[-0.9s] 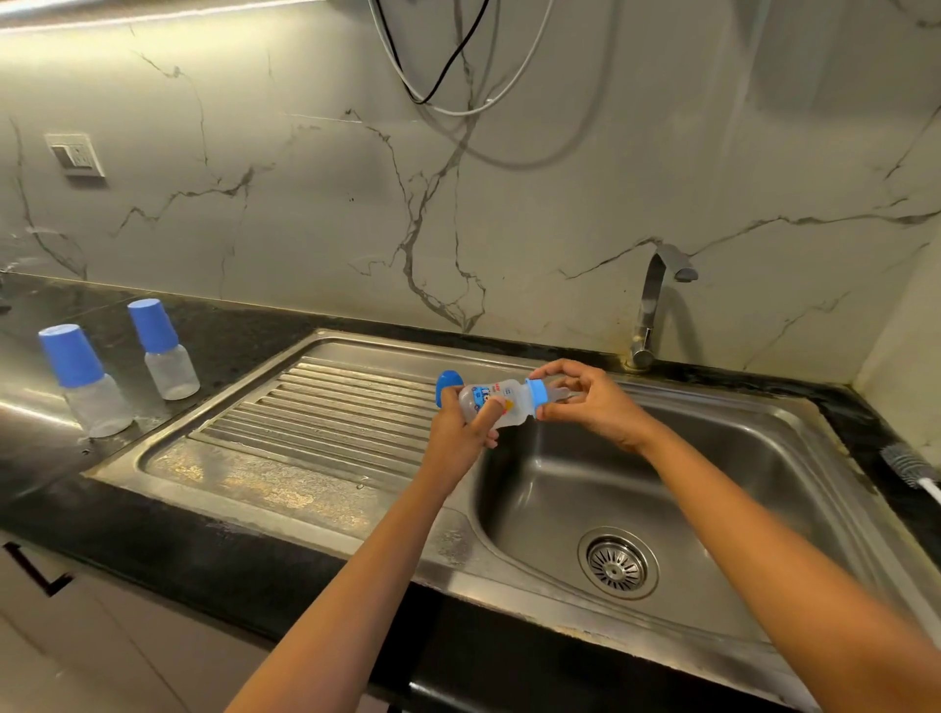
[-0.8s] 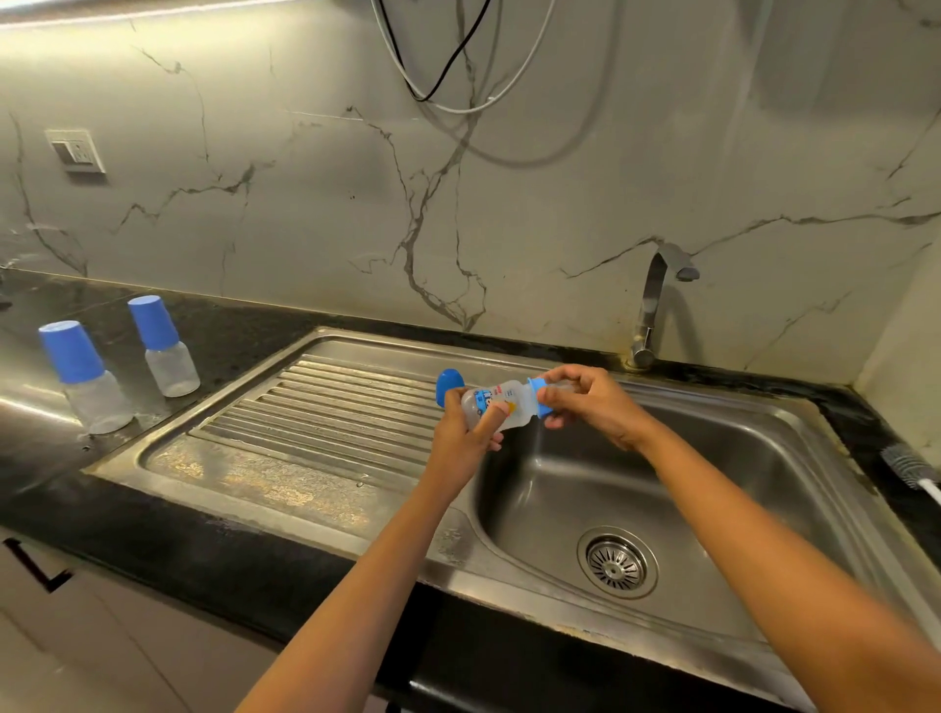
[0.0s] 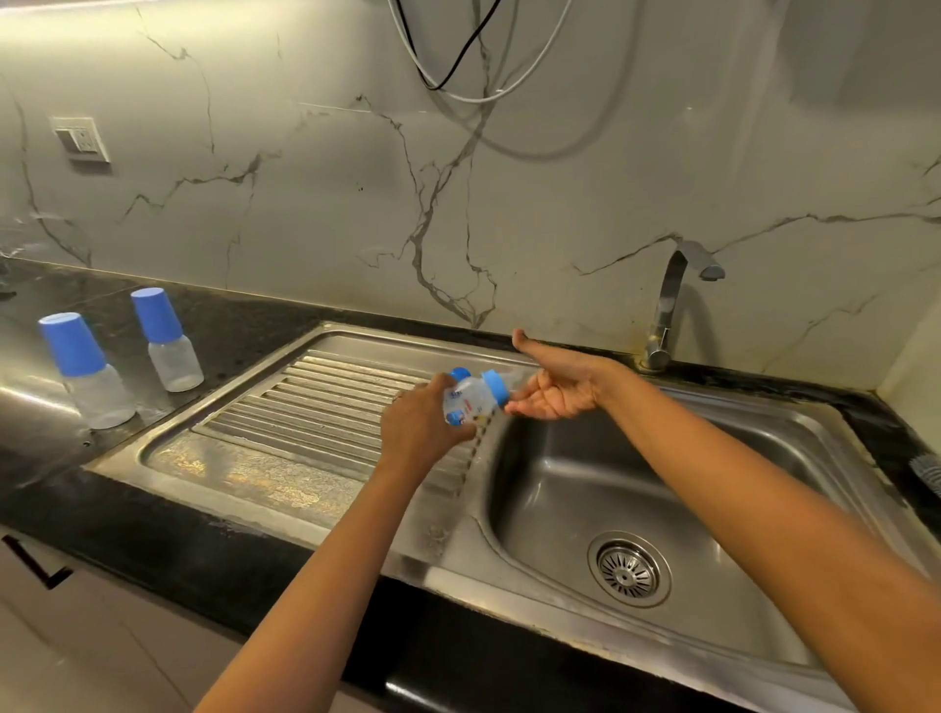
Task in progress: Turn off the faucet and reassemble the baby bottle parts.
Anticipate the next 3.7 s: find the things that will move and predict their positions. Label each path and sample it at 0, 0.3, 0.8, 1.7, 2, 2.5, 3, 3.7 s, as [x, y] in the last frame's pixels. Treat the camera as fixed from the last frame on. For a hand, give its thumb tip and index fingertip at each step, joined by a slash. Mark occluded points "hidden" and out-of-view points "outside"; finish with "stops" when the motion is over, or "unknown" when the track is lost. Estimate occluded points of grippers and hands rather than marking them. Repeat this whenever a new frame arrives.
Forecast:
clear printed baby bottle with blue collar and nipple: [470, 398] [420, 389] [447, 391] [509, 401] [495, 402] [452, 401] [409, 393] [271, 335]
blue dome-shaped bottle cap: [459, 376] [459, 376] [485, 378] [566, 322] [513, 356] [471, 360] [429, 371] [250, 296]
left hand: [477, 421]/[449, 375] [439, 405]/[411, 390] [463, 403]/[444, 394] [522, 414]/[505, 399] [508, 416]/[493, 403] [472, 419]/[449, 392] [419, 414]/[390, 376] [288, 341]/[259, 325]
right hand: [506, 337]/[502, 407] [485, 383]/[477, 358] [473, 384]/[478, 363] [568, 334]/[558, 303] [524, 363]/[500, 331] [477, 366]/[460, 344] [411, 338]/[445, 368] [341, 389]/[354, 391]

